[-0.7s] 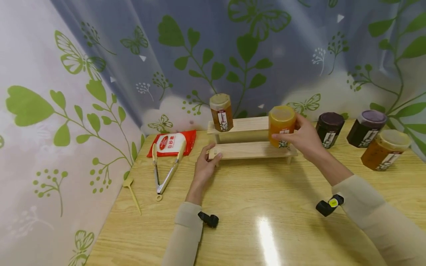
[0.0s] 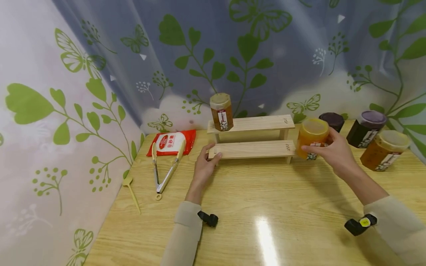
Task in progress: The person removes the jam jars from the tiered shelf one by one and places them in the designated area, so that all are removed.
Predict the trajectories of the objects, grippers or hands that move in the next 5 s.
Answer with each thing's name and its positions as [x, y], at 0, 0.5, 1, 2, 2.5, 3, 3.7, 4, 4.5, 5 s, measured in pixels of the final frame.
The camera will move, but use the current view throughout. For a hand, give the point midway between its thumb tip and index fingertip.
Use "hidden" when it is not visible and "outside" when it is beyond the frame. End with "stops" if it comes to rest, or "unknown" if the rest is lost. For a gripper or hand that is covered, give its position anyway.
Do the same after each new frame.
orange jam jar with yellow lid: [312, 138] [325, 146] [334, 149] [340, 148] stops
right hand: [303, 136] [315, 143] [324, 146] [329, 144] [330, 143] [336, 132] [334, 112] [315, 112] [285, 115] [260, 118]

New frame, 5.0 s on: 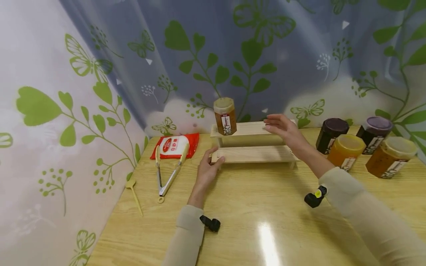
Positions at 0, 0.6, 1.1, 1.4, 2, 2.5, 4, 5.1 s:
brown jam jar with pale lid: [225, 116] [225, 116] [225, 115] [225, 115] [232, 118] [242, 125] [314, 156] [370, 178]
right hand: [264, 122] [237, 122] [226, 121] [224, 120] [231, 124] [239, 130] [307, 155] [359, 173]

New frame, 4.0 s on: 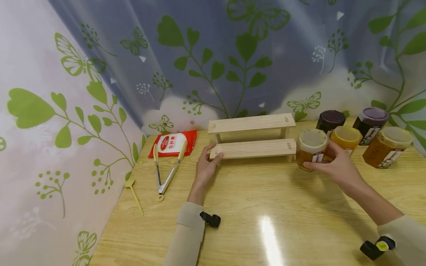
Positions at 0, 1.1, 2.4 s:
brown jam jar with pale lid: [311, 150] [367, 169] hidden
right hand: [304, 148] [356, 165] unknown

